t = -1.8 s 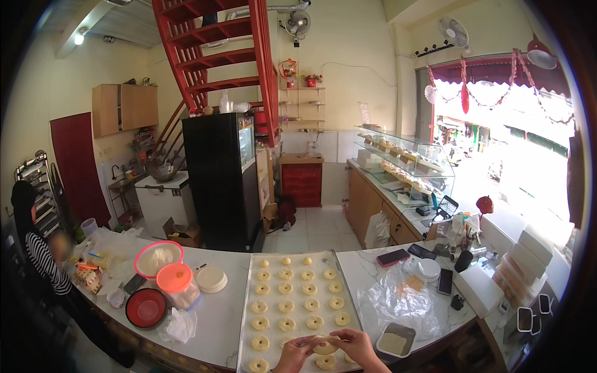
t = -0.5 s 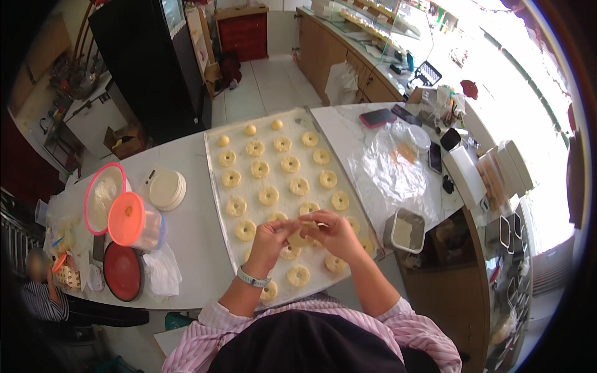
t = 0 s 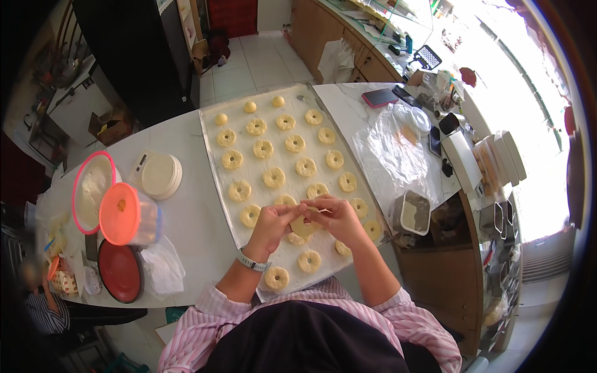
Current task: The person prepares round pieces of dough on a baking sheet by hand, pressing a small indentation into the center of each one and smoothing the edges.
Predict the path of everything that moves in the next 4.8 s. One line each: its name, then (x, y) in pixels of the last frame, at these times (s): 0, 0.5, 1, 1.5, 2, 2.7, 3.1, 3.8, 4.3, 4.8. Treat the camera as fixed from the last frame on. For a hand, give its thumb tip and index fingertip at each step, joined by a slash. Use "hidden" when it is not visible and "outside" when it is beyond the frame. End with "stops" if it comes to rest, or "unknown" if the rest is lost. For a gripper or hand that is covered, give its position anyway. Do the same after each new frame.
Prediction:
pale yellow dough piece: (304, 224) (304, 193) (307, 200) (303, 187) (313, 98) (300, 98) stops
left hand: (302, 207)/(306, 210) (298, 182)/(304, 178) (316, 200)/(309, 178) (297, 186)/(294, 166) (241, 203)/(240, 193) (253, 192)/(256, 187) (287, 183)/(296, 183) (225, 196)/(247, 182) (225, 208)/(237, 192) (225, 211)/(234, 198)
right hand: (308, 215)/(304, 201) (304, 194)/(298, 193) (302, 198)/(297, 197) (310, 174)/(298, 183) (309, 97)/(307, 96) (419, 206)/(417, 204) (400, 207)/(398, 203) (267, 108)/(272, 92) (268, 115)/(273, 99) (289, 103)/(279, 100)

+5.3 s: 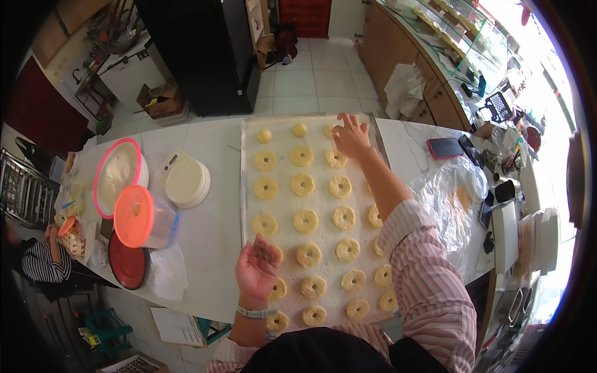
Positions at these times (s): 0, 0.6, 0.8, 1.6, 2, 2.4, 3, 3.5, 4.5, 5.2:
pale yellow dough piece: (332, 131) (316, 234) (327, 250) (343, 281) (344, 282) (344, 285) (339, 280) (339, 278) (338, 235) (337, 132)
left hand: (246, 244)/(257, 235) (302, 236)/(311, 235) (315, 241)/(318, 238) (324, 255)/(325, 240) (325, 256)/(328, 243) (329, 257)/(334, 248) (336, 256)/(340, 252) (336, 252)/(341, 251) (302, 223)/(306, 213) (225, 248)/(234, 245)
right hand: (336, 139)/(335, 133) (311, 244)/(316, 228) (319, 258)/(327, 241) (340, 264)/(342, 248) (342, 264)/(344, 249) (338, 265)/(339, 250) (349, 263)/(348, 250) (350, 262)/(349, 249) (342, 229)/(335, 226) (364, 119)/(367, 108)

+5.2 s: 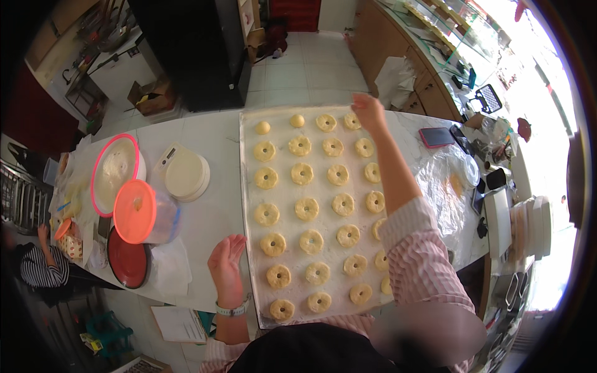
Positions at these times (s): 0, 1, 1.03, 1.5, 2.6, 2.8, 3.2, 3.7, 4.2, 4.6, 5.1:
pale yellow dough piece: (297, 120) (297, 120) (297, 120) (297, 120) (297, 120) (297, 120) (297, 120) (297, 120) (297, 120) (293, 122) (293, 221)
left hand: (225, 242)/(233, 239) (335, 142)/(327, 121) (337, 141)/(328, 119) (323, 122)/(310, 108) (246, 166)/(285, 159) (212, 211)/(245, 199) (202, 236)/(224, 220) (204, 236)/(222, 221) (207, 237)/(223, 223) (223, 234)/(243, 223) (284, 222)/(292, 221)
right hand: (350, 109)/(352, 98) (422, 259)/(419, 258) (422, 259)/(419, 258) (424, 262)/(423, 257) (299, 147)/(301, 128) (285, 132)/(288, 116) (283, 137)/(287, 118) (298, 126)/(292, 110) (306, 124)/(296, 123) (295, 129)/(297, 120) (295, 234)/(297, 220)

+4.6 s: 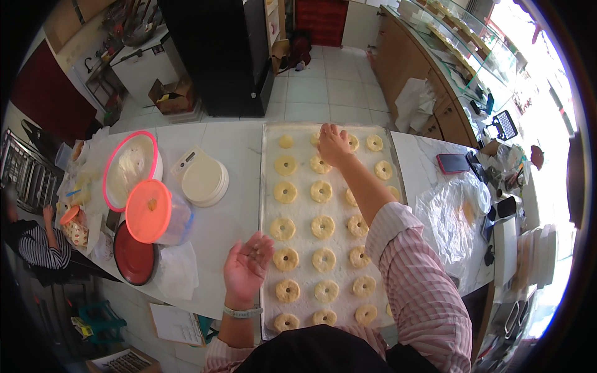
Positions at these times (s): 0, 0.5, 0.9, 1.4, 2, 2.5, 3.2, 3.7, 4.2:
pale yellow dough piece: (317, 139) (311, 237) (334, 265) (341, 277) (348, 280) (348, 279) (349, 287) (350, 286) (358, 278)
left hand: (238, 244)/(259, 235) (300, 238)/(308, 237) (331, 258)/(332, 249) (331, 262)/(331, 251) (337, 263)/(340, 256) (341, 263)/(344, 259) stops
right hand: (317, 146)/(320, 137) (310, 251)/(314, 237) (338, 261)/(340, 248) (345, 267)/(345, 254) (352, 267)/(350, 255) (357, 268)/(354, 257) (358, 271)/(356, 257) (359, 269)/(357, 254) (361, 267)/(360, 253)

